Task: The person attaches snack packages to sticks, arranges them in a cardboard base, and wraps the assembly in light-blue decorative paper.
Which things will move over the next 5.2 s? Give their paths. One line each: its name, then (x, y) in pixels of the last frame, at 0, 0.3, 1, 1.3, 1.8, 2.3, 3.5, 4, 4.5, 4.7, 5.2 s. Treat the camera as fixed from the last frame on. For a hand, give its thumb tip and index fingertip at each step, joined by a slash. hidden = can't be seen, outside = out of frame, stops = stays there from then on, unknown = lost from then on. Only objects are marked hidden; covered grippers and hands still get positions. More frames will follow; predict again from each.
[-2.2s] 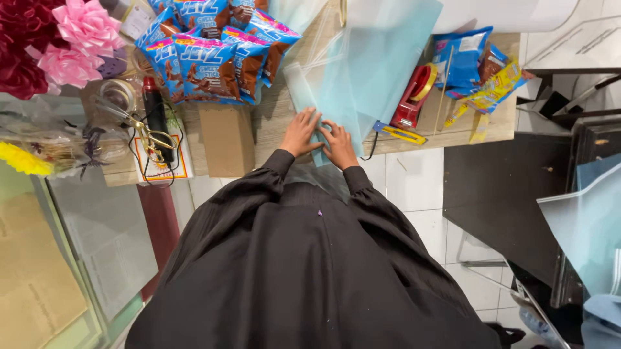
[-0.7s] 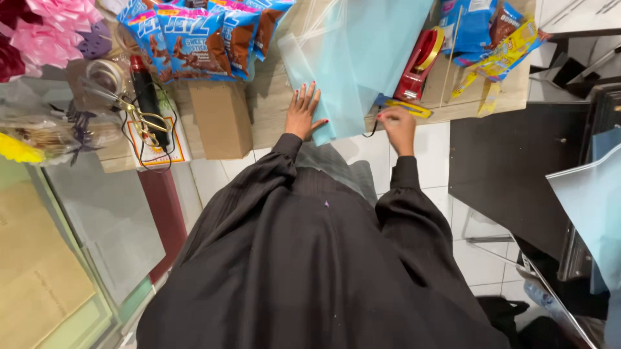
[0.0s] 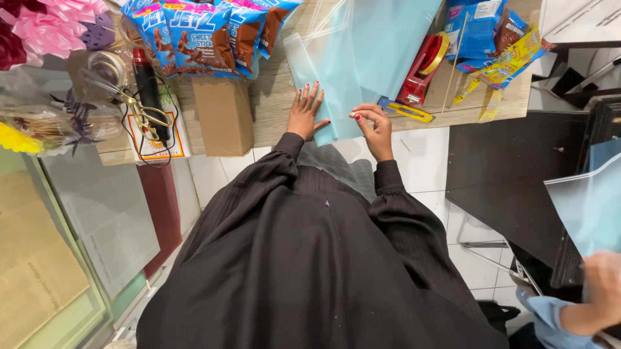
folded light-blue wrapping sheet: (325, 87) (324, 88) (325, 89) (325, 87) (325, 86) (323, 87) (324, 89) (323, 87) (328, 84) (320, 80) (340, 85)
left hand: (344, 122)/(333, 82) (343, 122)/(333, 82) (342, 131)/(332, 82) (339, 131)/(333, 82) (339, 119)/(331, 80) (338, 118)/(330, 82) (339, 119)/(331, 82) (341, 120)/(332, 82) (340, 114)/(323, 80) (329, 104)/(289, 69) (349, 103)/(327, 89)
right hand: (354, 117)/(349, 117) (356, 114)/(351, 117) (325, 121)/(328, 124) (323, 119)/(330, 120) (325, 124)/(338, 115) (342, 108)/(338, 118) (332, 118)/(339, 123) (330, 118)/(350, 123) (340, 126)/(369, 119) (331, 124)/(362, 121) (340, 127)/(358, 118)

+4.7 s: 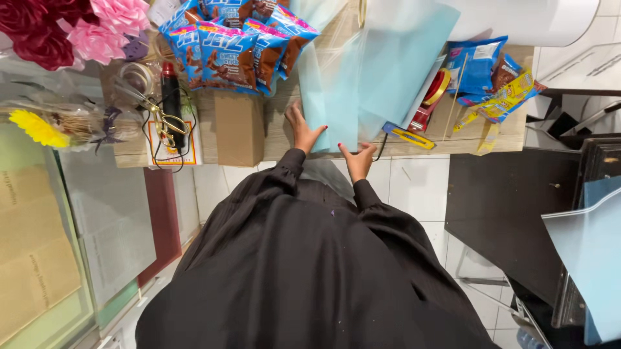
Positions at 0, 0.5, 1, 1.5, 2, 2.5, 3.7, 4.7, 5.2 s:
folded light-blue wrapping sheet: (330, 101) (348, 106) (364, 103) (346, 110) (313, 91) (184, 102) hidden (175, 53) (174, 50)
blue snack bouquet with cardboard base: (236, 61) (236, 61) (236, 61) (236, 61) (236, 61) (211, 49) (263, 82) (257, 88) (254, 74)
left hand: (337, 123)/(302, 88) (355, 123)/(336, 109) (317, 52)/(323, 37) (355, 142)/(333, 113) (311, 143)/(290, 97) (204, 148)/(177, 120) (235, 94)/(221, 79) (176, 80)/(202, 85) (211, 118)/(213, 107)
right hand: (337, 142)/(366, 142) (345, 145)/(362, 139) (370, 152)/(385, 149) (358, 150)/(369, 140) (358, 131)/(351, 121) (213, 130)/(249, 108) (293, 173)/(298, 139) (269, 170)/(288, 138) (313, 104)/(319, 91)

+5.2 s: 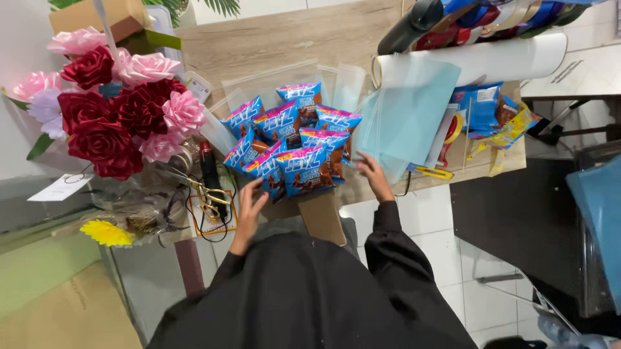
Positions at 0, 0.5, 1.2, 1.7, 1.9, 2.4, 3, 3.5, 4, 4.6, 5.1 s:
blue snack bouquet with cardboard base: (294, 153) (294, 153) (294, 153) (294, 153) (294, 153) (294, 153) (297, 156) (305, 159) (303, 151) stops
left hand: (270, 198)/(264, 184) (353, 86)/(333, 71) (356, 52)/(343, 48) (355, 58)/(341, 46) (351, 107)/(344, 91) (249, 185)/(233, 179) (308, 200)/(301, 187) (358, 154)/(358, 140) (382, 121)/(348, 112) (386, 137)/(364, 106) (379, 138)/(366, 108)
right hand: (355, 168)/(355, 153) (355, 107)/(364, 103) (337, 110)/(353, 92) (346, 103)/(357, 98) (335, 99)/(346, 104) (369, 117)/(372, 112) (326, 225)/(337, 200) (397, 193)/(397, 186) (443, 163)/(445, 160) (442, 174)/(442, 175) (430, 191)/(428, 188)

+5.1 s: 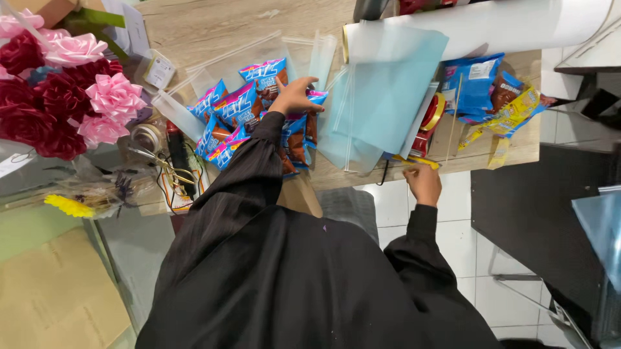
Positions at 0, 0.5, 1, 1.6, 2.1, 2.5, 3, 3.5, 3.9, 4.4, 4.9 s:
left hand: (334, 115)/(325, 79) (328, 120)/(324, 98) (324, 121)/(321, 101) (323, 122)/(318, 100) (328, 121)/(326, 99) (324, 122)/(321, 99) (326, 121)/(323, 102) (325, 122)/(323, 103) (332, 111)/(325, 99) (335, 80)/(324, 77) (333, 74)/(323, 75)
right hand: (406, 175)/(404, 172) (343, 110)/(353, 90) (321, 90)/(333, 81) (324, 100)/(326, 81) (321, 101)/(332, 83) (314, 103)/(329, 88) (317, 107)/(329, 90) (323, 107)/(335, 98) (316, 106)/(330, 91) (326, 107)/(319, 89) (321, 101)/(323, 90)

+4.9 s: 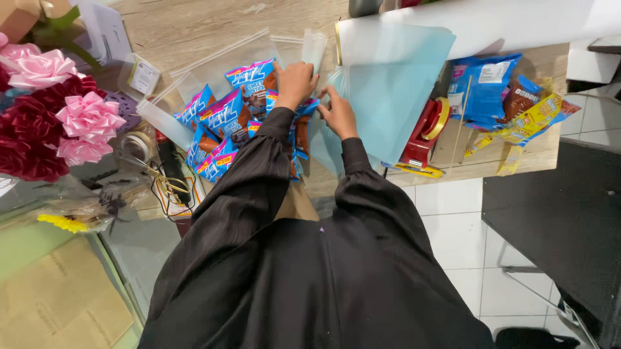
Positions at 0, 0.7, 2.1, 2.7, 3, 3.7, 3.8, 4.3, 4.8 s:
folded light-blue wrapping sheet: (166, 125) (166, 125) (166, 125) (169, 111) (171, 104) (174, 104) (169, 104) (173, 102) (169, 110)
blue snack bouquet with cardboard base: (251, 131) (249, 127) (258, 137) (255, 130) (260, 131) (273, 128) stops
left hand: (326, 73)/(315, 75) (312, 45)/(296, 24) (193, 161)/(186, 146) (174, 158)/(189, 153) (184, 147)/(199, 143) (198, 147)/(191, 146) (194, 147)/(191, 144) (203, 145)/(203, 143) (194, 152)/(206, 140)
right hand: (312, 106)/(314, 95) (308, 103)/(308, 97) (271, 210)/(295, 176) (257, 208)/(278, 175) (265, 211)/(288, 178) (269, 208)/(291, 175) (267, 209)/(287, 175) (270, 209)/(287, 178) (269, 208)/(285, 181)

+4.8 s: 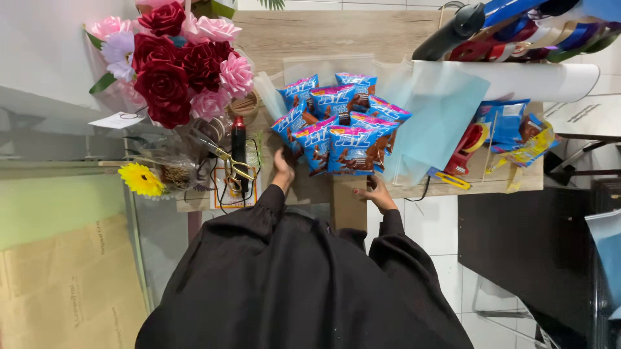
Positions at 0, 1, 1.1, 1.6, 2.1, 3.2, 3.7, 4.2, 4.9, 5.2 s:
folded light-blue wrapping sheet: (271, 100) (284, 100) (285, 98) (276, 93) (285, 102) (293, 109) (290, 112) (287, 111) (279, 147) (277, 146)
blue snack bouquet with cardboard base: (342, 136) (332, 129) (332, 128) (327, 126) (337, 133) (337, 133) (337, 133) (341, 138) (339, 150) (339, 149)
left hand: (281, 140)/(288, 134) (296, 131)/(307, 135) (296, 131)/(308, 136) (294, 129)/(299, 134) (303, 132)/(299, 136) (311, 142)/(305, 142) (310, 144)/(297, 144) (308, 144)/(296, 143) (315, 175)/(302, 174) (316, 179)/(301, 176)
right hand: (348, 195)/(357, 176) (348, 200)/(360, 183) (347, 203)/(358, 183) (345, 197)/(359, 175) (389, 193)/(391, 176) (472, 160)/(472, 163) (457, 182)/(458, 181) (372, 197)/(400, 164) (385, 201)/(405, 157) (392, 186)/(407, 151)

